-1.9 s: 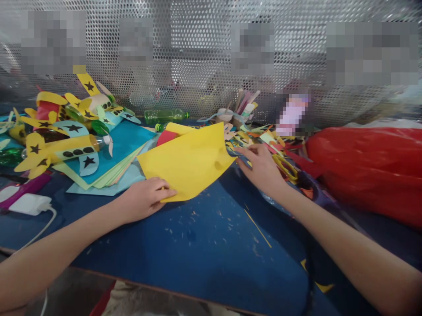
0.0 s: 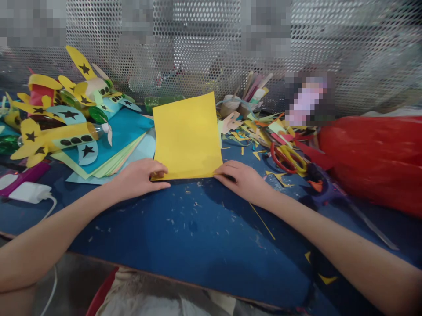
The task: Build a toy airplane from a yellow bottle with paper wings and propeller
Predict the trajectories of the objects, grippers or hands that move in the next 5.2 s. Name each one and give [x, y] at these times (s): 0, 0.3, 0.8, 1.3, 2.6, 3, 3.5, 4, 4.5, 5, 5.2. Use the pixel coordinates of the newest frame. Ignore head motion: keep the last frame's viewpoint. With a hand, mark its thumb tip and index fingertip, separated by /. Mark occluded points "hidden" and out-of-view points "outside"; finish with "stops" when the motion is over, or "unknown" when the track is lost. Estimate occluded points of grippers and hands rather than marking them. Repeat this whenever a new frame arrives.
left hand: [168, 181]/[166, 175] [165, 170]/[163, 167] [166, 166]/[165, 157] [166, 167]/[166, 161] [173, 177]/[187, 175] [178, 186]/[188, 176] [179, 187]/[190, 176] [180, 189]/[190, 177] stops
right hand: [216, 175]/[213, 177] [219, 170]/[223, 173] [217, 169]/[225, 165] [216, 166]/[224, 169] [217, 167]/[222, 171] [207, 187]/[194, 177] [204, 187]/[191, 175] [204, 187]/[192, 176] [207, 183]/[201, 179] [219, 175]/[216, 184] unknown

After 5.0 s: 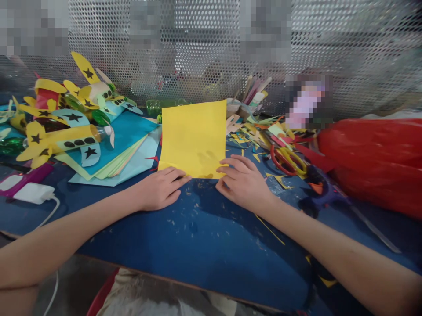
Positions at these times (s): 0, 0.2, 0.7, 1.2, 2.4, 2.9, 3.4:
yellow paper sheet: [193, 141] [194, 140] [193, 141] [194, 140] [193, 141] [195, 144] [207, 134]
left hand: [182, 190]/[192, 178] [182, 191]/[192, 178] [184, 195]/[191, 178] [173, 178]/[175, 181] [159, 158]/[158, 166] [151, 146]/[157, 142] [149, 150]/[146, 129]

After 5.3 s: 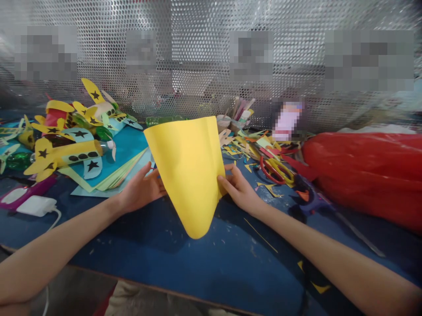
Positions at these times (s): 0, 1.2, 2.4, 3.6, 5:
yellow paper sheet: [190, 171] [176, 162] [174, 156] [172, 151] [166, 154]
left hand: [151, 158]/[178, 166] [135, 150]/[145, 154] [132, 154]/[162, 151] unknown
right hand: [219, 177]/[220, 174] [225, 168]/[229, 166] [220, 170]/[224, 169] [220, 172]/[220, 158] [247, 163]/[244, 165]

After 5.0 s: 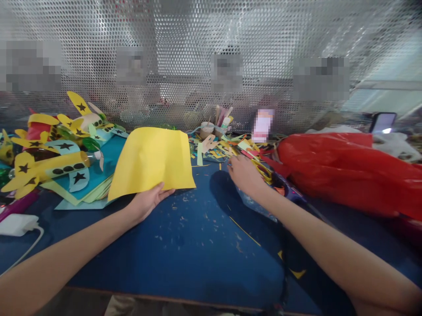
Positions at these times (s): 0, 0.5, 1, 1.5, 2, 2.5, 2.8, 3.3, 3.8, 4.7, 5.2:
yellow paper sheet: [154, 162] [151, 165] [154, 164] [154, 164] [155, 163] [156, 163] [155, 163] [155, 163] [153, 163] [159, 157] [184, 159]
scissors with red and yellow handles: [261, 169] [247, 162] [249, 154] [246, 166] [246, 166] [240, 166] [238, 164] [239, 163] [253, 149] [229, 164] [232, 166]
left hand: [165, 181]/[168, 172] [162, 181]/[162, 170] [164, 180]/[165, 172] [164, 181]/[165, 170] [165, 180]/[164, 169] [165, 180]/[165, 169] [165, 180]/[167, 170] [165, 180]/[167, 171] [166, 180]/[167, 171] [175, 187]/[182, 180] [176, 187]/[183, 184]
right hand: [230, 166]/[228, 167] [251, 164]/[251, 160] [252, 157]/[248, 160] [266, 161]/[282, 164] [241, 153]/[252, 153] [235, 161]/[245, 154] [236, 167]/[241, 159] [242, 161]/[246, 156] [241, 151]/[246, 154] [207, 167]/[214, 165] [210, 166]/[220, 164]

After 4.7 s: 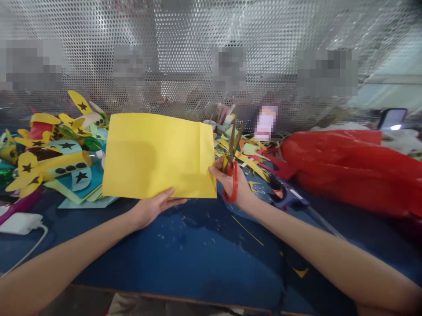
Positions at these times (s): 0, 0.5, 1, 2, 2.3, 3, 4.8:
yellow paper sheet: [160, 156] [185, 158] [140, 129] [149, 139] [148, 139] [149, 139] [164, 142]
scissors with red and yellow handles: [231, 162] [234, 164] [224, 170] [202, 181] [201, 180] [203, 184] hidden
left hand: [176, 186]/[183, 179] [177, 187]/[184, 183] [147, 160]/[141, 145] [161, 173]/[171, 163] [161, 174]/[174, 167] [163, 176]/[179, 172] [169, 181]/[182, 177]

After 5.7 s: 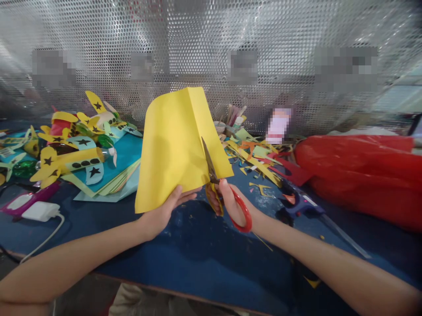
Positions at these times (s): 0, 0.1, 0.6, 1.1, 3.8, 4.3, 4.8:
yellow paper sheet: [179, 147] [179, 147] [173, 151] [173, 150] [144, 151] [142, 153] [141, 152]
scissors with red and yellow handles: [215, 180] [215, 180] [214, 180] [214, 180] hidden [193, 163] [191, 163]
left hand: [183, 184]/[197, 183] [183, 184]/[198, 183] [184, 185]/[198, 183] [184, 185]/[199, 187] [130, 134]/[146, 101] [132, 134]/[147, 100] [130, 132]/[145, 97]

